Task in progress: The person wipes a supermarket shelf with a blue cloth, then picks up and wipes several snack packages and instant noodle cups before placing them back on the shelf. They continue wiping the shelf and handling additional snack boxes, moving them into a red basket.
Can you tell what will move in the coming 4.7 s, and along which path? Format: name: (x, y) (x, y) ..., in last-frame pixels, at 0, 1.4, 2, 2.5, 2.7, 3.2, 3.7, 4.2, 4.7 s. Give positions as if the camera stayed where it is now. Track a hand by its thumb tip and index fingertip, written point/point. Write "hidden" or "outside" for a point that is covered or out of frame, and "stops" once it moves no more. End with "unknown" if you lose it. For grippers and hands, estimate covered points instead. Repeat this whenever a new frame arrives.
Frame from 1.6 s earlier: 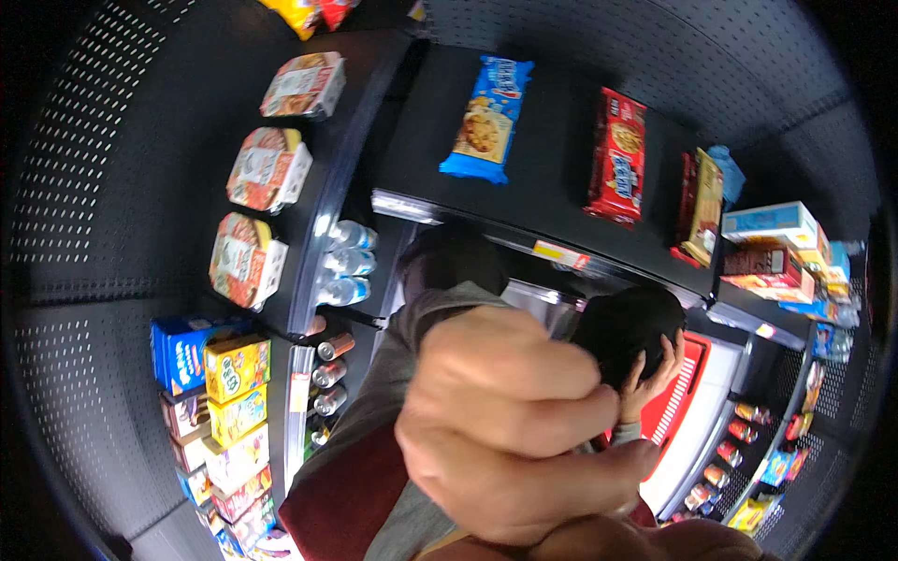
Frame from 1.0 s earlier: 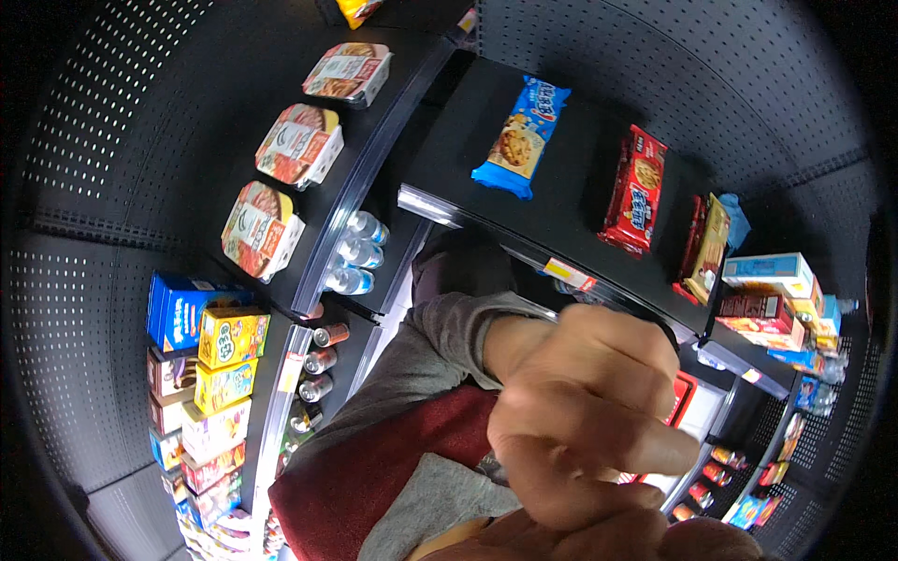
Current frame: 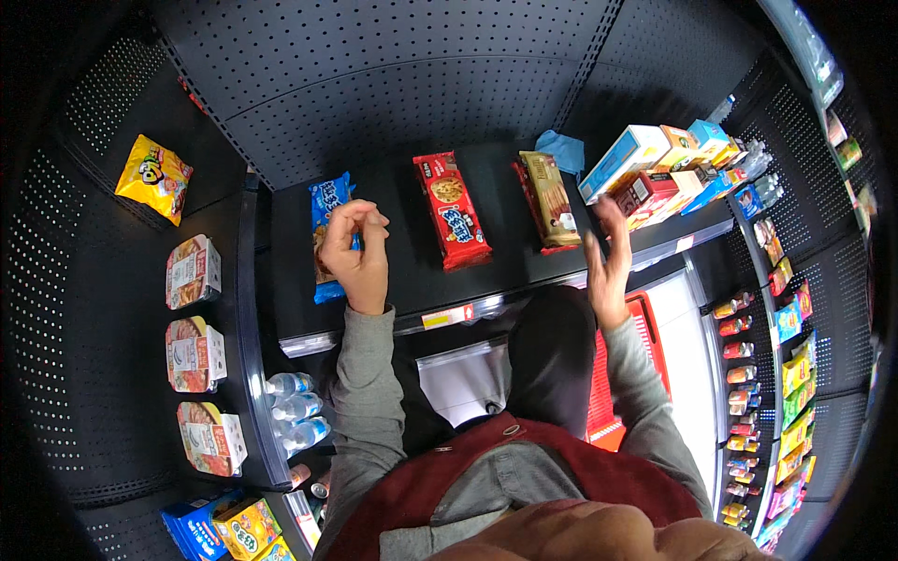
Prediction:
blue cloth: (561, 150) (477, 156) (399, 161) (374, 170) (363, 174) (304, 187) (262, 237) (255, 301) (269, 333)
left hand: (374, 211)/(375, 208) (447, 232)/(444, 227) (452, 226)/(449, 225) (445, 222)/(442, 221) (441, 221)/(437, 218) (405, 220)/(396, 216) (387, 222)/(376, 217) (438, 244)/(427, 237) (542, 355)/(544, 339)
right hand: (592, 236)/(599, 209) (444, 143)/(462, 147) (371, 158)/(403, 154) (356, 151)/(378, 156) (344, 146)/(363, 155) (297, 185)/(326, 174) (294, 250)/(295, 229) (314, 310)/(300, 289) (332, 364)/(315, 331)

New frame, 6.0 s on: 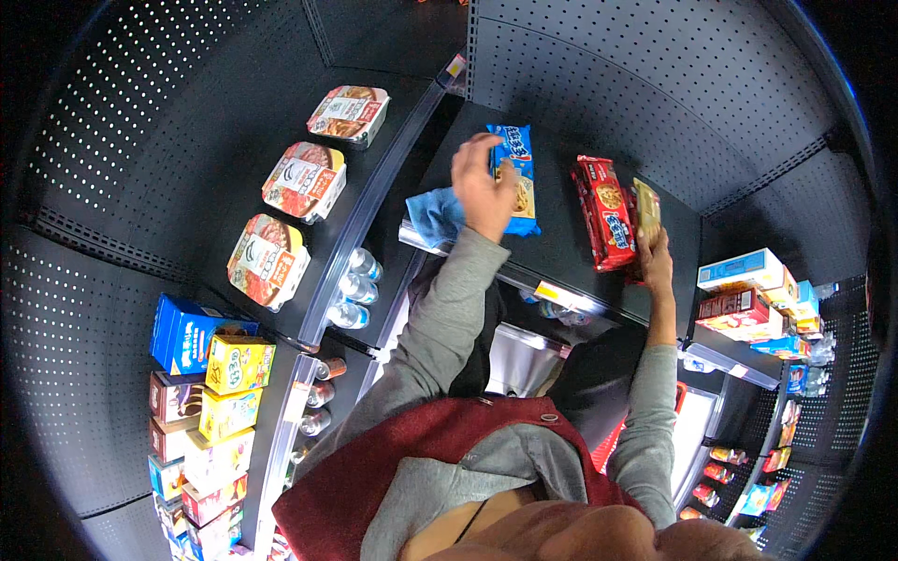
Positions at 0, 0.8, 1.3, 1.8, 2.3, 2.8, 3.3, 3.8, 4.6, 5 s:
blue cloth: (435, 216) (435, 216) (435, 216) (430, 198) (408, 194) (419, 206) (425, 219) stops
blue cookie package: (515, 178) (472, 166) (465, 166) stops
gold wafer package: (647, 222) (542, 196) (538, 198) (539, 201) (539, 201) (539, 201) (539, 201) (539, 201) (556, 211) (660, 242)
red cookie package: (608, 212) (507, 182) stops
left hand: (506, 163)/(499, 146) (469, 177)/(458, 160) (454, 173)/(451, 162) (421, 207)/(416, 186) (391, 201)/(388, 186) (404, 211)/(407, 191) (416, 218)/(414, 190) (446, 210)/(443, 183) (558, 263)/(565, 230) (629, 279)/(640, 273)
right hand: (639, 231)/(663, 228) (539, 199)/(560, 188) (528, 214)/(555, 192) (593, 249)/(601, 230) (611, 253)/(615, 237) (606, 254)/(608, 240) (598, 260)/(604, 242) (591, 258)/(596, 240) (567, 221)/(557, 223) (668, 258)/(661, 253)

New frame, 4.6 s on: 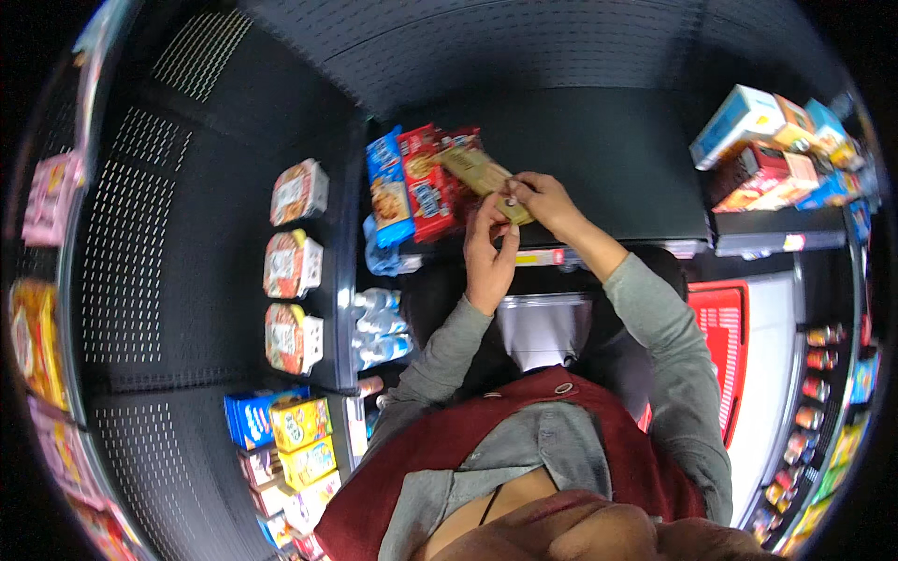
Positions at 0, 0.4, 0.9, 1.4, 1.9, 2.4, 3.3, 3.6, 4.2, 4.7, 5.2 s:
gold wafer package: (484, 182) (614, 148) (650, 162) (649, 151) (624, 148) stops
red cookie package: (462, 146) (462, 146) (462, 146) (462, 146) (411, 172) (429, 167) (654, 145) (655, 153) (653, 147) (639, 155) (639, 155)
red cookie package: hidden hidden hidden hidden hidden hidden (470, 177) (470, 177) (470, 177) (470, 177) (459, 160)
left hand: (512, 229)/(500, 195) (599, 207)/(607, 194) (597, 220)/(604, 215) (588, 221)/(594, 215) (532, 171)/(506, 154) (535, 169)/(508, 156) (525, 172)/(516, 157) (529, 176)/(522, 161) (531, 177)/(525, 164) (523, 170)/(510, 153) (502, 164)/(481, 145)
right hand: (508, 181)/(507, 186) (643, 158)/(636, 156) (651, 190)/(676, 167) (649, 187)/(668, 155) (527, 191)/(524, 173) (517, 199)/(517, 190) (690, 171)/(688, 168) (691, 175)/(690, 174) (657, 189)/(683, 155) (608, 178)/(623, 132) (492, 206)/(493, 170)

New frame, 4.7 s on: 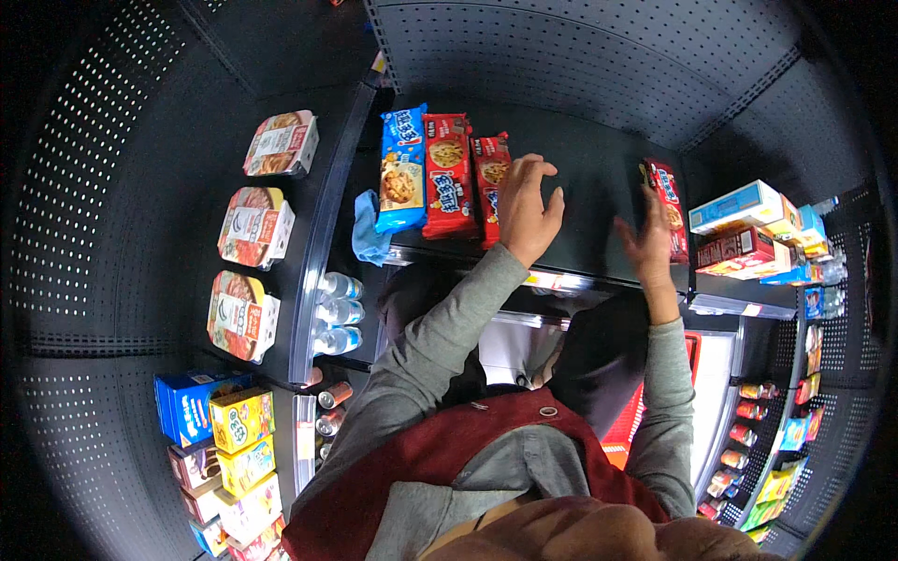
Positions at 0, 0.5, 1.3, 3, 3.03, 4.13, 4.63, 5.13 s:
red cookie package: (491, 182) (485, 160) (670, 186) (665, 198) (665, 197) (671, 209) stops
red cookie package: (448, 174) (448, 174) (448, 174) (448, 174) (448, 174) (448, 174) (451, 173) (454, 153)
left hand: (555, 191)/(550, 172) (537, 179)/(525, 154) (538, 186)/(535, 169) (545, 189)/(541, 172) (545, 188)/(541, 171) (539, 176)/(530, 155) (542, 178)/(532, 157) (524, 169)/(522, 152)
right hand: (619, 220)/(649, 184) (495, 214)/(507, 179) (665, 214)/(693, 194) (660, 215)/(692, 202) (660, 216)/(692, 202) (503, 210)/(508, 191) (477, 202)/(483, 187) (489, 195)/(489, 188)

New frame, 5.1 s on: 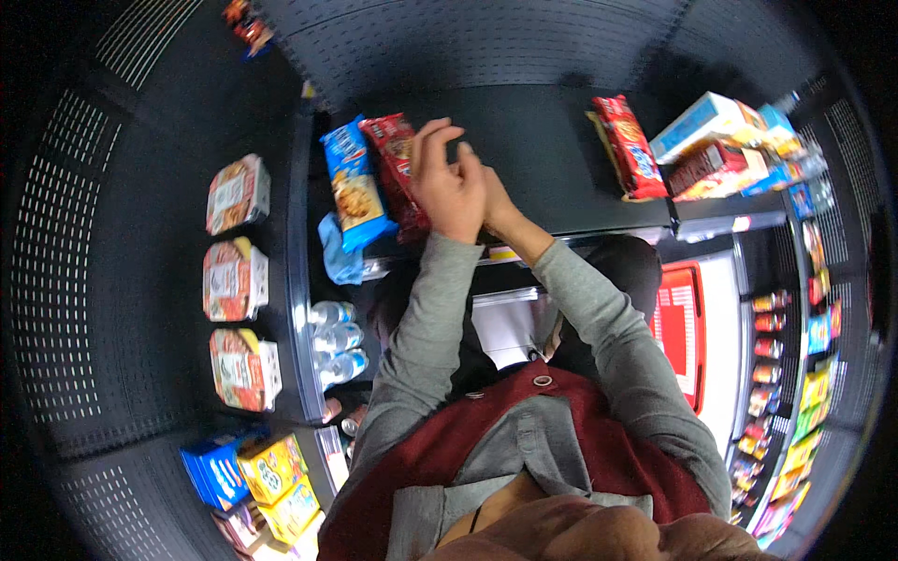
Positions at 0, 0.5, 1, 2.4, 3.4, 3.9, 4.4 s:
red cookie package: (397, 154) (541, 133) (542, 150) (520, 152) hidden hidden hidden
dark red cookie package: (404, 210) (404, 210) (404, 210) (403, 180) (545, 149) stops
left hand: (468, 149)/(460, 134) (498, 168)/(491, 150) (521, 188)/(517, 171) (500, 161)/(496, 138) (528, 172)/(524, 161) (526, 167)/(524, 160) (525, 163)/(526, 160)
right hand: (445, 185)/(443, 178) (555, 156)/(554, 150) (554, 180)/(553, 161) (461, 189)/(460, 180) (559, 159)/(565, 154) stops

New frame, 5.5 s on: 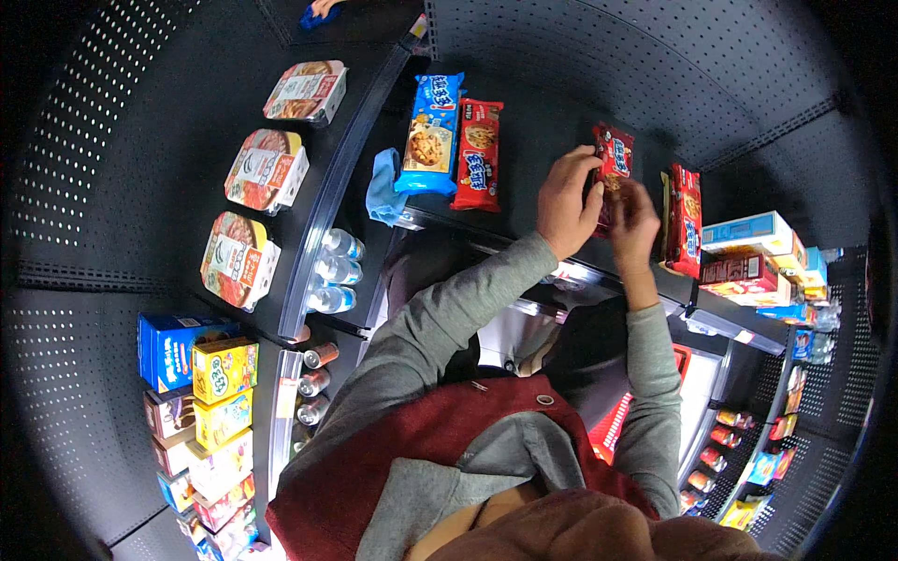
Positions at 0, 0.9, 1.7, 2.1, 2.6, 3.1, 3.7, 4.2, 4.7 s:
blue cookie package: (432, 135) (432, 135) (432, 135) (432, 135) (432, 135) (432, 135) (432, 135) (436, 133) (508, 139)
red cookie package: (478, 154) (539, 126) (616, 183) (613, 182) stops
left hand: (597, 187)/(596, 164) (575, 164)/(574, 145) (594, 201)/(597, 188) (594, 204)/(594, 190) (590, 198)/(588, 188) (588, 196)/(592, 196) (534, 129)/(527, 104) (431, 128)/(418, 121) (496, 133)/(494, 124)
right hand: (617, 193)/(621, 178) (560, 165)/(563, 160) (627, 193)/(631, 198) (626, 189)/(628, 193) (635, 184)/(626, 190) (628, 184)/(616, 191) (632, 180)/(630, 170) (471, 179)/(474, 157) (503, 175)/(519, 160)

